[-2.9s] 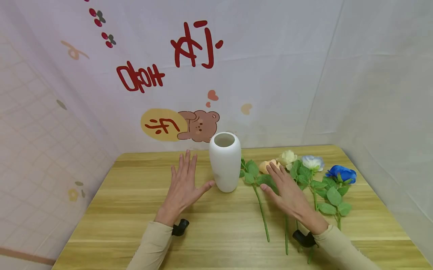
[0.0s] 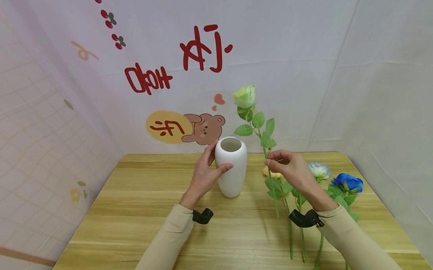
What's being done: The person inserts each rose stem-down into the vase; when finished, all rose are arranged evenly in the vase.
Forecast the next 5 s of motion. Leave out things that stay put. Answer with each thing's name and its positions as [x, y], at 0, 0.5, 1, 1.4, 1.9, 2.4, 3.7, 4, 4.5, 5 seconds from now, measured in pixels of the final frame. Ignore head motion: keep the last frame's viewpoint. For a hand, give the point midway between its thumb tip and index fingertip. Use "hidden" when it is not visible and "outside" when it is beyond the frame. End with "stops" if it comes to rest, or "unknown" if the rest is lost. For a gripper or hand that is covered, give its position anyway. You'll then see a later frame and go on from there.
pale green rose: [263, 146] [258, 115] [246, 80] [236, 67] [229, 84] [228, 111] [224, 136] stops
right hand: [267, 162] [260, 133] [247, 101] [236, 87] [231, 105] [231, 125] [235, 141] [241, 142] [260, 160] [282, 181]

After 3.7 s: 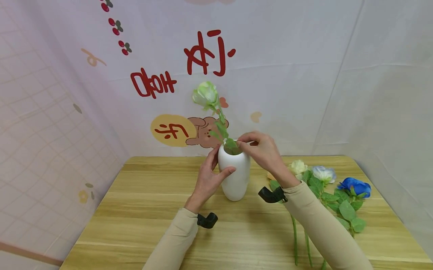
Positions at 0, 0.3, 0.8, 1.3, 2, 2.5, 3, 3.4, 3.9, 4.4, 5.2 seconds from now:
peach rose: [287, 202] [287, 202] [287, 202] [287, 202] [287, 202] [289, 200] [287, 196] [288, 185] [287, 175] [288, 153] [285, 112]
right hand: [238, 144] [244, 145] [263, 163] [286, 184] [294, 204] [292, 211] [291, 207] [290, 195] [289, 180] [290, 160] [283, 119]

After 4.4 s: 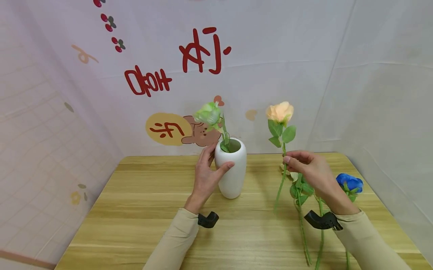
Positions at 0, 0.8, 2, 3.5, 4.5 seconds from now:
peach rose: [284, 151] [281, 110] [253, 100] [233, 135] [235, 146]
right hand: [286, 157] [279, 117] [252, 104] [234, 143] [276, 158]

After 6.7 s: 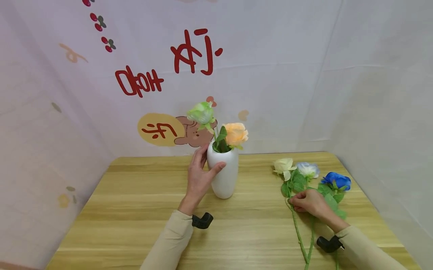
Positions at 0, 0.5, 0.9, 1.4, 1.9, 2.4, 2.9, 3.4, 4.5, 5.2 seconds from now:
cream rose: [290, 199] [289, 198] [286, 196] [285, 174] [285, 141] [276, 113] [269, 103] [255, 99] [220, 115] [220, 128]
right hand: [293, 205] [294, 206] [288, 199] [287, 175] [291, 140] [279, 107] [272, 96] [255, 95] [221, 114] [223, 131]

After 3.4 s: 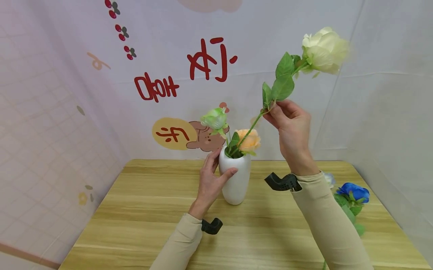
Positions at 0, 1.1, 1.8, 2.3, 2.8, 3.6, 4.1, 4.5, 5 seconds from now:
cream rose: [271, 105] [234, 120] [233, 132] [231, 132] [228, 130] [229, 141] [229, 141] stops
right hand: [269, 100] [234, 119] [236, 135] [241, 111] [228, 112] [230, 142] [231, 137] [251, 125] [288, 139]

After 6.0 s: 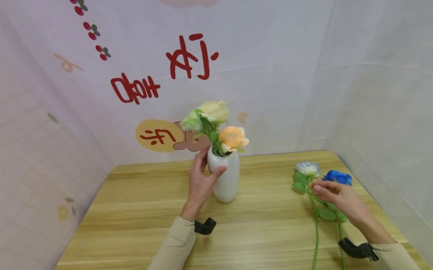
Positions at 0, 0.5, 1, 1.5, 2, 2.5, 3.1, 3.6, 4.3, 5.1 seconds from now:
pale blue and white rose: [314, 205] [314, 205] [314, 205] [313, 203] [313, 191] [309, 177] [307, 151] [298, 135] [283, 109] [257, 110]
right hand: [316, 187] [321, 201] [316, 205] [315, 204] [313, 185] [310, 170] [312, 145] [307, 123] [288, 102] [261, 105]

